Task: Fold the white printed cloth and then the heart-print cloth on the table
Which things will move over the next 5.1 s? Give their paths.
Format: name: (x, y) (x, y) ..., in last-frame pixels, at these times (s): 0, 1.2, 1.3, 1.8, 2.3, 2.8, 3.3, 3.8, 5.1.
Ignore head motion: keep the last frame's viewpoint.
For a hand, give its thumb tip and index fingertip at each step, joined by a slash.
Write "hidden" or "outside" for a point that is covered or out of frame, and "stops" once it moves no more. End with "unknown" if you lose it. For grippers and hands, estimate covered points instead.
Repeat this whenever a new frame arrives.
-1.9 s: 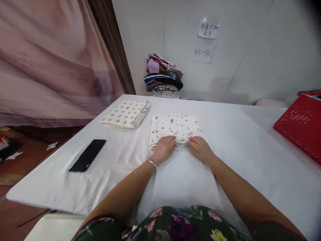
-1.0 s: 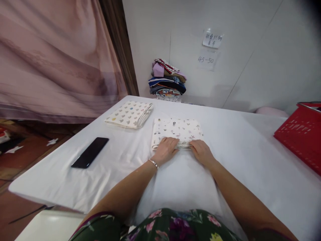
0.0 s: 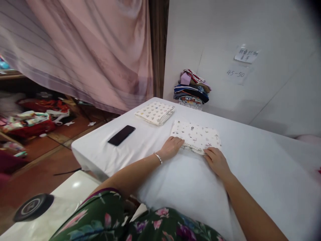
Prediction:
left hand: (179, 146)/(185, 143) (167, 143)/(169, 142) (167, 143)/(169, 142) (168, 142)/(171, 141) (166, 144)/(168, 143) (167, 145)/(171, 142) (167, 144)/(170, 141) (168, 144)/(170, 141) (177, 143)/(176, 144)
right hand: (206, 155)/(203, 151) (203, 156)/(201, 153) (203, 156)/(201, 153) (203, 156)/(200, 153) (203, 156)/(200, 152) (203, 156)/(201, 152) (203, 156)/(201, 152) (203, 156)/(200, 152) (183, 144)/(182, 147)

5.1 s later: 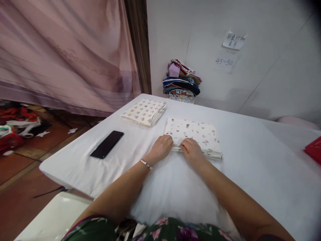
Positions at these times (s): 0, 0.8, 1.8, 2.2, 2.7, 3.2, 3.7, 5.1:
left hand: (174, 144)/(173, 145) (174, 140)/(173, 145) (172, 128)/(167, 123) (172, 129)/(167, 123) (172, 129)/(167, 124) (173, 127)/(167, 123) (172, 125)/(169, 122) (170, 125)/(167, 124)
right hand: (181, 145)/(180, 148) (193, 139)/(189, 134) (214, 134)/(216, 132) (212, 133)/(214, 136) (214, 132)/(214, 135) (213, 130)/(215, 134) (212, 127)/(213, 132) (214, 141)/(217, 140)

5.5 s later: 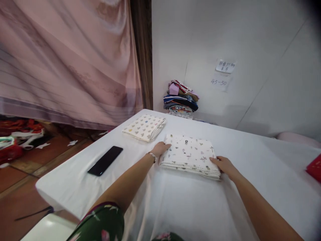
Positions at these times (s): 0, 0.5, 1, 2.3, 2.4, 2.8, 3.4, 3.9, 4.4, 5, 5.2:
white printed cloth: (190, 155) (190, 155) (185, 160) (185, 161) (185, 161) (188, 162) (212, 172) stops
left hand: (171, 145)/(167, 148) (172, 147)/(169, 144) (167, 147)/(161, 144) (160, 156)/(157, 149) (156, 157)/(153, 151) (156, 165)/(152, 163) (192, 172)/(189, 167) (189, 163)/(187, 161) (188, 162)/(188, 159) (187, 153)/(188, 155) (187, 149)/(188, 152)
right hand: (210, 158)/(212, 161) (209, 159)/(212, 158) (210, 154)/(211, 148) (196, 151)/(198, 143) (196, 148)/(198, 142) (198, 151)/(201, 150) (231, 174)/(237, 180) (196, 164)/(196, 167) (193, 162)/(194, 165) stops

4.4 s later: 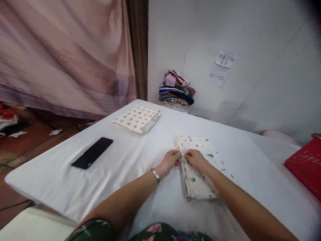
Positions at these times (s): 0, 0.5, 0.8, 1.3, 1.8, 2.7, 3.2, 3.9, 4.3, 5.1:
left hand: (181, 155)/(181, 153) (181, 147)/(182, 149) (181, 143)/(182, 146) (178, 137)/(178, 139) unknown
right hand: (185, 156)/(186, 159) (186, 154)/(188, 157) (186, 155)/(187, 158) (205, 143)/(206, 139) (201, 140)/(203, 136) (203, 168)/(200, 158) (204, 173)/(200, 162) (214, 169)/(214, 160) (205, 191)/(201, 174) (201, 191)/(195, 191)

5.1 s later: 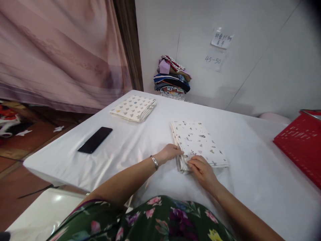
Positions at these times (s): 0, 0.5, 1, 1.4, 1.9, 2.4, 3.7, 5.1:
white printed cloth: (196, 145) (195, 146) (196, 145) (195, 144) (193, 146) (194, 147) (179, 137) (177, 140)
left hand: (186, 153)/(179, 154) (184, 149)/(177, 152) (177, 131)/(174, 132) (175, 124)/(173, 126) (176, 122)/(171, 122) (179, 122)/(176, 121) (161, 157)/(168, 157) (164, 137)/(160, 140)
right hand: (191, 164)/(187, 165) (188, 169)/(183, 168) (186, 170)/(183, 168) (186, 170)/(182, 167) (203, 149)/(199, 149) (199, 122)/(203, 121) (202, 161)/(198, 155) (186, 164)/(183, 152)

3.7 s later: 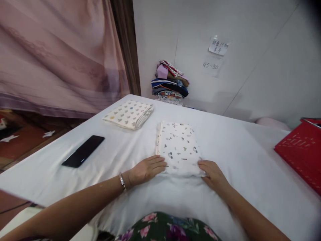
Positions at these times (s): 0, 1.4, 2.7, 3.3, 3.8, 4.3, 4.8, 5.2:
white printed cloth: (178, 148) (175, 152) (176, 149) (177, 150) (177, 151) (177, 158) stops
left hand: (158, 171)/(166, 171) (161, 147)/(157, 151) (161, 123)/(160, 126) (165, 126)/(163, 123) (165, 138)/(164, 135) (152, 179)/(151, 178) (153, 179)/(155, 179) (149, 182)/(152, 182)
right hand: (202, 174)/(198, 168) (186, 178)/(181, 165) (192, 171)/(189, 162) (192, 170)/(189, 163) (193, 171)/(189, 164) (166, 181)/(163, 173) (166, 174)/(161, 171) (164, 177)/(160, 174)

